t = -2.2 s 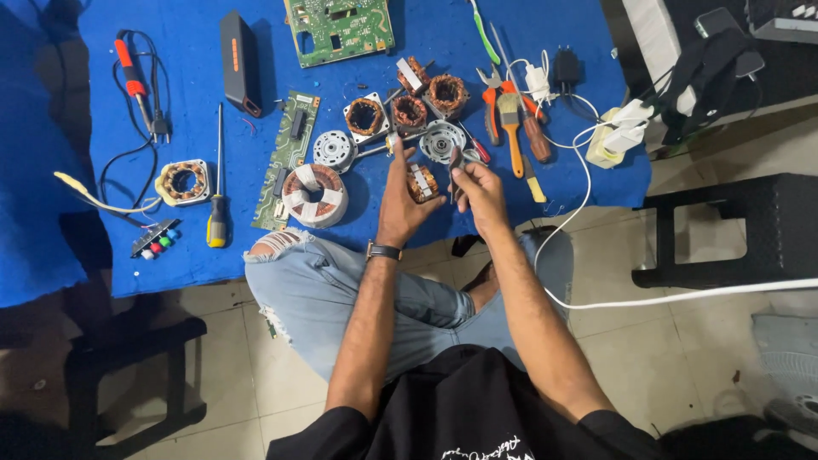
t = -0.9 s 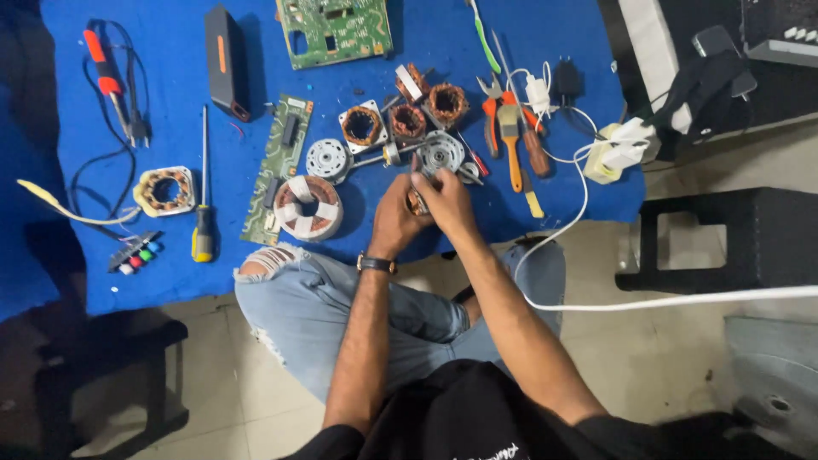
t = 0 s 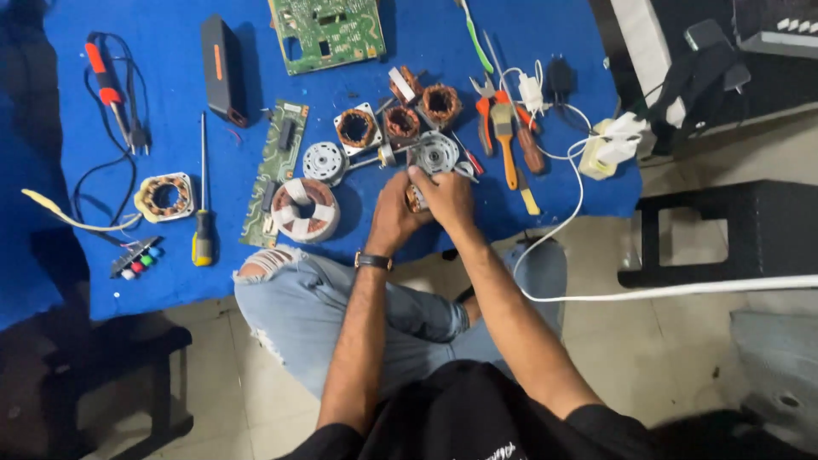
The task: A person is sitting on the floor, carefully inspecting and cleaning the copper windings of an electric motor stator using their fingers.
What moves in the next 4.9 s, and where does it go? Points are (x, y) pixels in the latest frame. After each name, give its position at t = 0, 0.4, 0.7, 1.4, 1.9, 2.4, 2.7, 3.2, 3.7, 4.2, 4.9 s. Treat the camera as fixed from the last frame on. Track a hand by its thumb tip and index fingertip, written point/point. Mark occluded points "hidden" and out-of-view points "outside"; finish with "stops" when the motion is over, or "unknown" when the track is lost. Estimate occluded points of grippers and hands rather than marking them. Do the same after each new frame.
small copper-wound motor stator: (417, 198) (417, 191) (419, 198) (419, 195) (418, 198) (412, 195) (406, 191) (402, 188) (381, 191) (372, 195) (374, 191)
folded strip of sandpaper: (415, 165) (421, 175) (415, 161) (423, 172) (423, 176) (454, 180) (455, 179) (454, 181) (449, 183) stops
left hand: (435, 215)/(418, 183) (436, 212)/(422, 184) (439, 216)/(420, 186) (439, 211)/(421, 185) (438, 216)/(422, 185) (443, 217)/(420, 173) (439, 210)/(411, 165) (432, 204)/(403, 159) (344, 174)/(384, 162) (329, 179)/(379, 163) (335, 175)/(376, 160)
right hand: (410, 169)/(434, 201) (416, 185)/(430, 205) (411, 170)/(429, 199) (417, 180)/(429, 203) (422, 180)/(429, 206) (456, 173)/(442, 203) (459, 177)/(448, 204) (457, 177)/(445, 206) (453, 177)/(445, 209) stops

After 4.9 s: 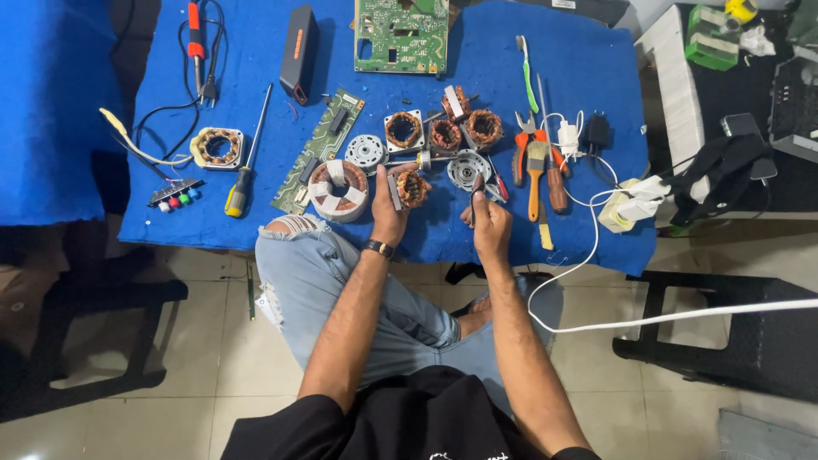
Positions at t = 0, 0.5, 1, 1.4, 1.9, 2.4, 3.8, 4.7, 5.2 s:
left hand: (377, 165)/(415, 163) (392, 166)/(422, 171) (398, 165)/(424, 173) (370, 163)/(409, 166) stops

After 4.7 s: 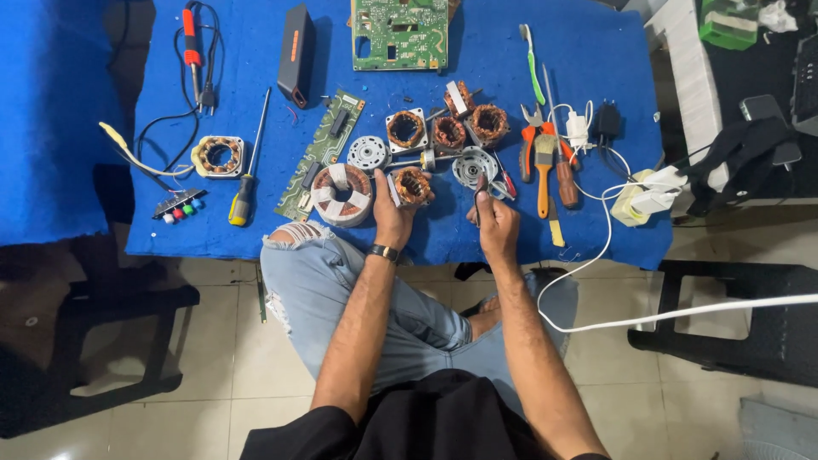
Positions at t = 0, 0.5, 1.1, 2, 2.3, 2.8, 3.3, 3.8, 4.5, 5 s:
small copper-wound motor stator: (409, 187) (410, 188) (412, 187) (414, 192) (424, 194) (442, 200) (443, 202) (442, 195) (447, 193) (440, 198)
folded strip of sandpaper: (479, 193) (479, 194) (477, 197) (476, 197) (474, 196) (456, 207) (453, 198) (450, 184) (453, 179) (446, 172)
left hand: (372, 167)/(414, 168) (372, 167)/(414, 168) (383, 168)/(417, 168) (389, 173)/(420, 170) (448, 207)/(417, 159) (459, 219)/(444, 166) (460, 220)/(453, 181) (457, 205)/(449, 186) (465, 209)/(450, 186) (459, 213)/(445, 196)
right hand: (480, 192)/(468, 218) (480, 192)/(467, 219) (477, 194)/(469, 221) (477, 195)/(469, 223) (475, 195)/(467, 221) (452, 208)/(466, 217) (440, 196)/(460, 191) (442, 181)/(456, 186) (449, 179)/(452, 194) (449, 173)/(452, 197)

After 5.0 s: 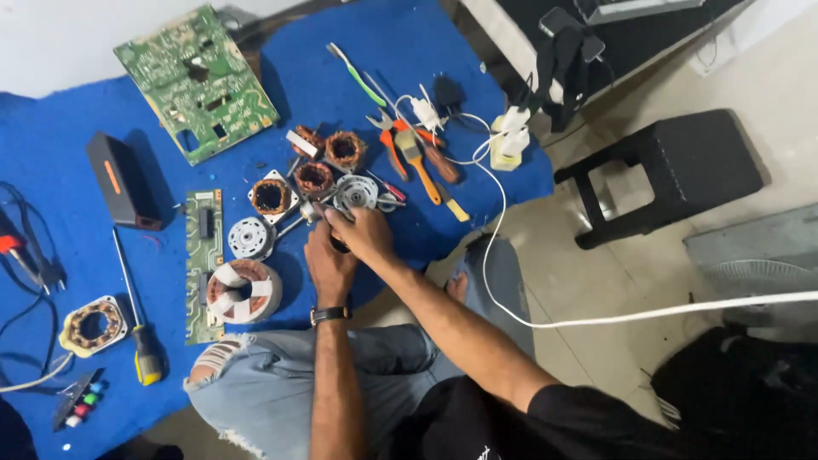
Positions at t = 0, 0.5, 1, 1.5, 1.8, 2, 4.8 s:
folded strip of sandpaper: (327, 212) (348, 223) (345, 216) (330, 217) (345, 222) (359, 230) hidden
left hand: (362, 241)/(339, 233) (364, 232)/(341, 230) (362, 230)/(338, 221) (364, 242)/(341, 236) (368, 244)/(348, 235) (367, 240)/(345, 217) (343, 264)/(331, 249)
right hand: (329, 213)/(347, 229) (339, 227)/(345, 231) (336, 219)/(347, 226) (334, 217)/(347, 231) (344, 222)/(351, 234) (347, 233)/(349, 230) (332, 258)/(332, 254)

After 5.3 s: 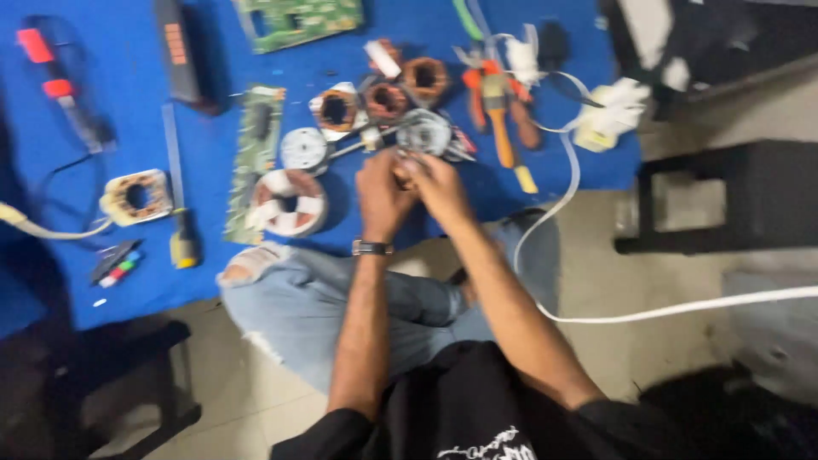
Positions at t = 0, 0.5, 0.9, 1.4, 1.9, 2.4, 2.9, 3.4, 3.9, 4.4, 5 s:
small copper-wound motor stator: (405, 171) (432, 172) (427, 169) (430, 171) (436, 169) (434, 168) (433, 175) (432, 166) (427, 163) (424, 159) (432, 162)
folded strip of sandpaper: (406, 161) (428, 142) (432, 153) (426, 139) (446, 171) (431, 144) (442, 159) (445, 169) (485, 141) (507, 139) (511, 142)
left hand: (422, 184)/(405, 156) (452, 190)/(434, 164) (450, 187)/(430, 157) (449, 186)/(434, 164) (451, 186)/(440, 152) (453, 188)/(435, 160) (452, 186)/(433, 169) (448, 181)/(437, 148) (461, 184)/(427, 139) (446, 163)/(426, 131) (459, 176)/(427, 137)
right hand: (402, 166)/(402, 159) (432, 145)/(440, 161) (429, 154)/(433, 159) (429, 142)/(432, 159) (430, 170)/(432, 173) (434, 145)/(433, 154) (435, 157)/(435, 169) (429, 169)/(433, 170) (485, 138)/(471, 154) (514, 146)/(491, 162) (518, 149)/(493, 163)

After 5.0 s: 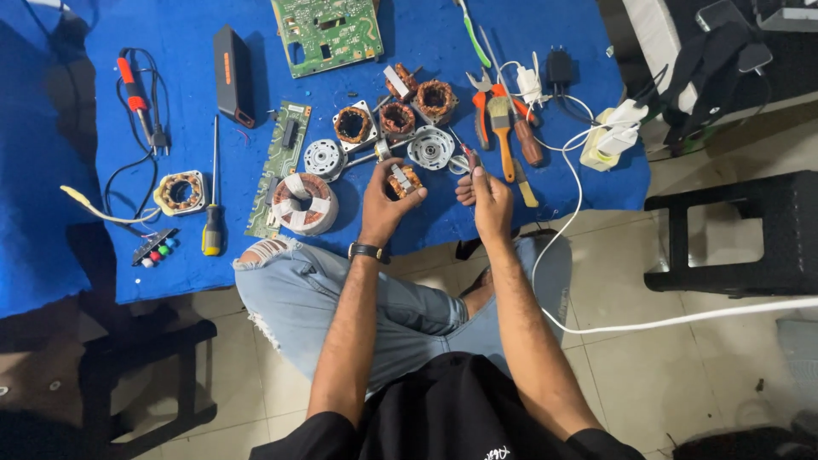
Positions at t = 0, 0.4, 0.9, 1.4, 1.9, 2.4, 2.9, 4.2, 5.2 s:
folded strip of sandpaper: (473, 165) (473, 165) (475, 166) (409, 184) (415, 181) (413, 182) (417, 180) (401, 177) (415, 192)
left hand: (427, 193)/(401, 161) (426, 197)/(403, 161) (418, 197)/(382, 156) (422, 203)/(401, 167) (418, 200)/(401, 176) (423, 201)/(405, 170) (425, 211)/(408, 182) (417, 211)/(404, 173) (419, 207)/(411, 171)
right hand: (478, 170)/(460, 184) (479, 168)/(462, 183) (478, 169)/(458, 180) (404, 193)/(412, 167) (409, 188)/(417, 187) (396, 180)/(411, 176) (405, 180)/(417, 182) (391, 176)/(406, 196) (405, 195)/(404, 196)

